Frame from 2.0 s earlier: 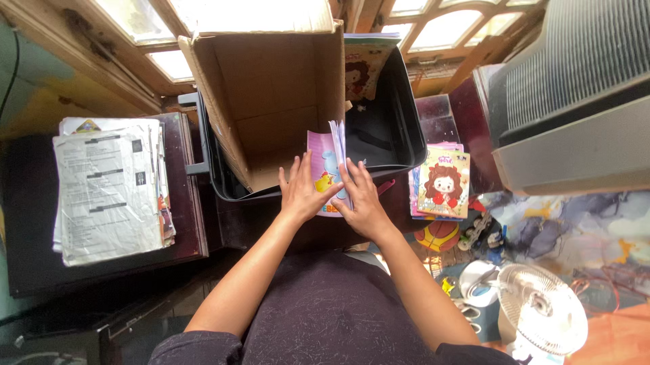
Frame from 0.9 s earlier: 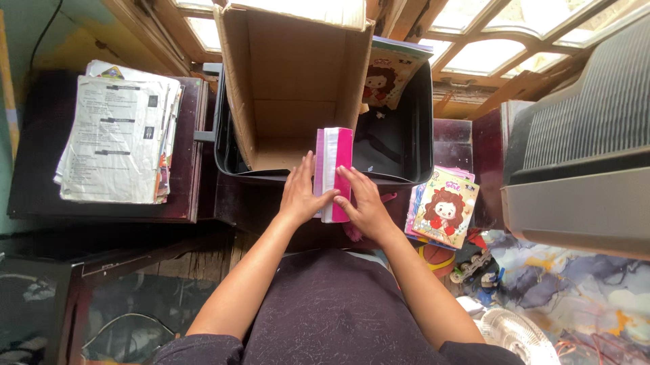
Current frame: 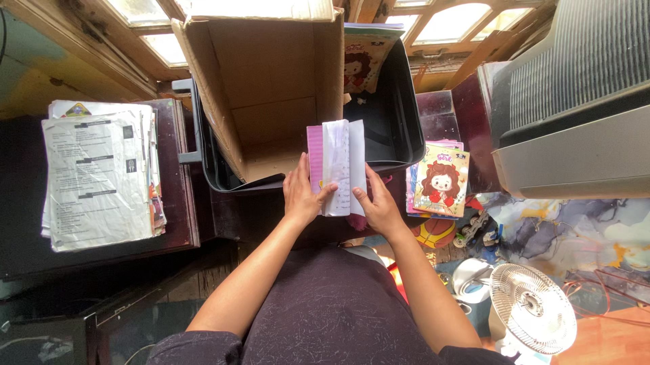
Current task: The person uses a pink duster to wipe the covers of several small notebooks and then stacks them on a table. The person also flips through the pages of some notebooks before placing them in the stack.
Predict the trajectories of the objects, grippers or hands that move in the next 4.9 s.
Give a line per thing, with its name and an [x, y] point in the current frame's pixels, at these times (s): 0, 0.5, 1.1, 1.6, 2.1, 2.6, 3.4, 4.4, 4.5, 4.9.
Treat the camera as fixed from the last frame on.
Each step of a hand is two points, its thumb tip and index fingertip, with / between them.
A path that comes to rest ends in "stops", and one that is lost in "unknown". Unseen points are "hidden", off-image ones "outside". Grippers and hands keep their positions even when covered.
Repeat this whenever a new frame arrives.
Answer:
pink notebook with blue bear cover: [335, 168] [340, 167] [342, 167] [347, 168] [418, 192] [448, 181] [441, 179] stops
beige notebook with cartoon girl cover: [361, 63] [361, 63] [361, 63] [361, 63] [361, 63] [361, 63] [361, 63] [387, 22] [392, 31] [366, 142]
left hand: [339, 187]/[301, 153] [339, 187]/[299, 154] [336, 187]/[301, 156] [337, 194]/[324, 164] [360, 180]/[348, 152] [390, 169]/[373, 146] [325, 131]/[300, 111] [328, 134]/[305, 112] [337, 134]/[308, 108] [349, 155]/[332, 133]
right hand: [354, 189]/[363, 163] [361, 183]/[368, 157] [364, 181]/[369, 156] [371, 185]/[373, 166] [448, 207]/[449, 192] [478, 193]/[497, 179] [409, 85]/[417, 56] [432, 10]/[430, 2] [445, 18]/[441, 10] [403, 109]/[399, 97]

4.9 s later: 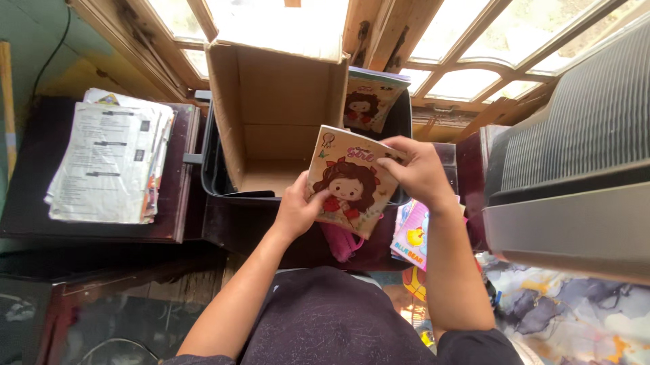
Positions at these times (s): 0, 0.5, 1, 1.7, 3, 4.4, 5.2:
beige notebook with cartoon girl cover: [351, 182] [326, 189] [318, 186] [326, 194] [334, 196] [350, 195] [317, 189]
left hand: [327, 193]/[316, 169] [306, 207]/[293, 185] [329, 217]/[294, 183] [324, 204]/[300, 188] [332, 210]/[294, 177] [323, 213]/[320, 187] [295, 194]/[283, 165]
right hand: [382, 161]/[379, 148] [338, 222]/[343, 204] [325, 229]/[331, 203] [327, 224]/[351, 195] [349, 225]/[372, 200] [372, 208]/[371, 197] [309, 208]/[307, 200]

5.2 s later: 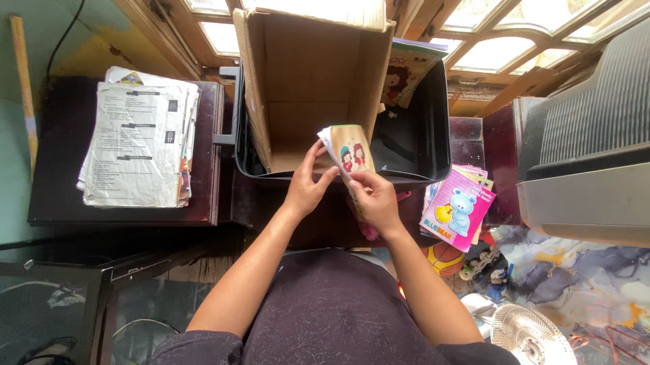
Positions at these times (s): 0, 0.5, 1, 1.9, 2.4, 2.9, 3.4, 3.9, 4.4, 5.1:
beige notebook with cartoon girl cover: [350, 164] [359, 170] [357, 176] [348, 174] [343, 174] [341, 173] [342, 173] [342, 172] [383, 185] [442, 238]
left hand: [336, 168]/[320, 139] [336, 173]/[325, 136] [346, 178]/[325, 141] [329, 169]/[326, 141] [331, 168]/[317, 136] [334, 176]/[316, 136] [336, 179]/[316, 136] [337, 180]/[313, 138] [361, 186]/[376, 163] [432, 214]/[432, 189]
right hand: [350, 182]/[347, 175] [335, 200]/[339, 171] [363, 180]/[352, 180] [368, 176]/[354, 173] [366, 176]/[351, 173] [365, 176]/[350, 173] [358, 176]/[345, 175] [355, 178]/[342, 173] [364, 198]/[384, 174] [462, 239]/[465, 222]

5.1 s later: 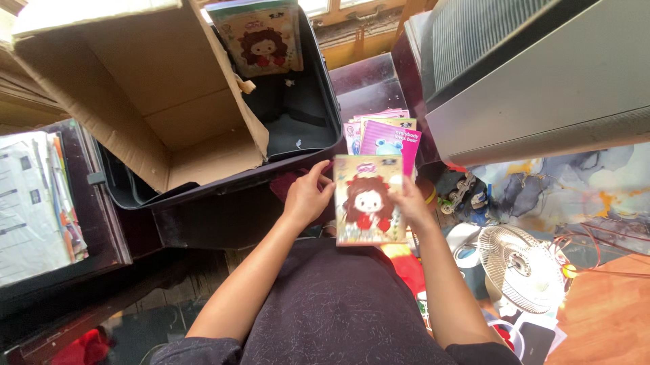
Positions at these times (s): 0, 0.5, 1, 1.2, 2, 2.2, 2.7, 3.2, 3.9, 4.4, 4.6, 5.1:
beige notebook with cartoon girl cover: [370, 200] [378, 150] [378, 146] [382, 150] [373, 147] [374, 155] stops
beige notebook with cartoon girl cover: [261, 42] [261, 42] [261, 42] [261, 42] [261, 42] [261, 42] [261, 42] [252, 19] [198, 143] [192, 175] [202, 169] [217, 167]
left hand: [333, 184]/[327, 158] [307, 158]/[303, 143] [243, 149]/[232, 135] [249, 146]/[238, 131] [238, 136]/[221, 120] [230, 138]/[205, 121] [228, 140]/[202, 124] [230, 138]/[204, 121] [204, 156]/[176, 124] [172, 180]/[156, 154] [205, 193]/[168, 153] [222, 172]/[191, 142]
right hand: [390, 193]/[391, 175] [399, 163]/[418, 140] [371, 179]/[384, 149] [385, 176]/[389, 152] [368, 136]/[375, 127] [322, 93]/[326, 75] [262, 55]/[249, 6] [268, 23]/[264, 14] [203, 131]/[191, 129] [209, 187]/[214, 168] [228, 189]/[233, 165] [230, 198]/[233, 151]

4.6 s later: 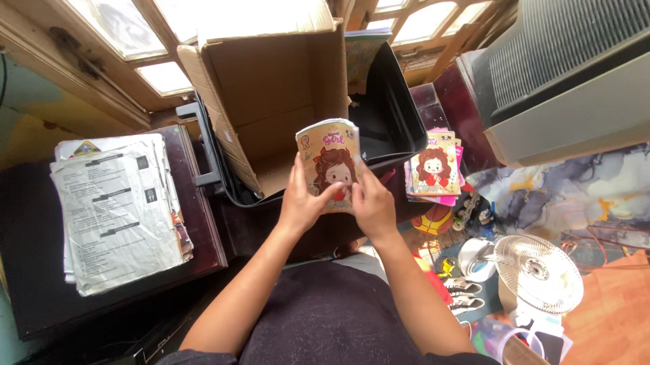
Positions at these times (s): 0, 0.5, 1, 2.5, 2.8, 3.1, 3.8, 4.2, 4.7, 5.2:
beige notebook with cartoon girl cover: [331, 166] [335, 166] [363, 164] [351, 172] [343, 174] [339, 178] [348, 180] [348, 180] [357, 180] [456, 184]
left hand: [340, 187]/[298, 152] [350, 169]/[313, 143] [388, 158]/[341, 139] [358, 168]/[323, 151] [360, 171]/[326, 150] [354, 169]/[315, 151] [359, 178]/[324, 151] [359, 180]/[315, 158] [342, 171]/[330, 153] [379, 150]/[371, 133]
right hand: [357, 184]/[361, 163] [351, 194]/[357, 151] [389, 187]/[391, 142] [391, 176]/[386, 148] [375, 183]/[374, 148] [367, 187]/[363, 154] [369, 182]/[379, 145] [367, 182]/[377, 146] [386, 181]/[396, 148] [492, 181]/[489, 166]

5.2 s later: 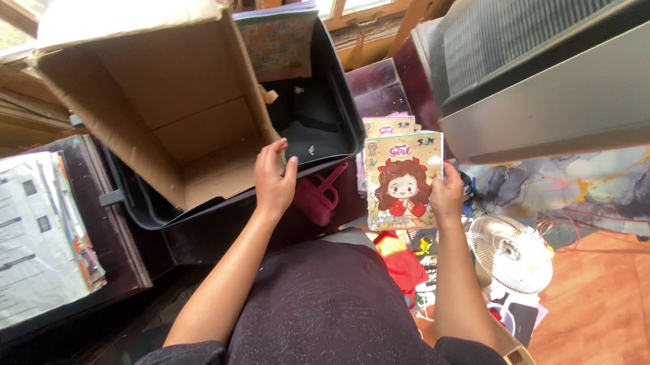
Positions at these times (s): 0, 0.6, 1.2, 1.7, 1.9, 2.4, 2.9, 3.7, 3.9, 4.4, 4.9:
beige notebook with cartoon girl cover: [403, 180] [385, 162] stops
pastel patchwork notebook with green band: [277, 47] [277, 47] [269, 43] [282, 57] [286, 53] [281, 52] [294, 45] [211, 194] [198, 193] [191, 199] [189, 204]
orange patterned notebook: hidden hidden hidden [224, 12] [254, 44] [299, 90] [243, 84] stops
left hand: [294, 159]/[284, 141] [270, 154]/[241, 135] [234, 173]/[193, 162] [213, 181]/[168, 155] [214, 190]/[173, 165] [231, 205]/[188, 195] [216, 202]/[168, 190] [187, 223]/[179, 208] [216, 221]/[168, 199] [218, 215]/[184, 195] [211, 215]/[179, 202]
right hand: [433, 180]/[430, 164] [364, 105]/[373, 80] [301, 18]/[288, 14] [341, 25]/[322, 8] [338, 24]/[324, 11] [315, 6]/outside [366, 5]/[349, 1] [242, 195]/[240, 161] [237, 203]/[223, 169] [216, 229]/[193, 198] [217, 227]/[193, 191]

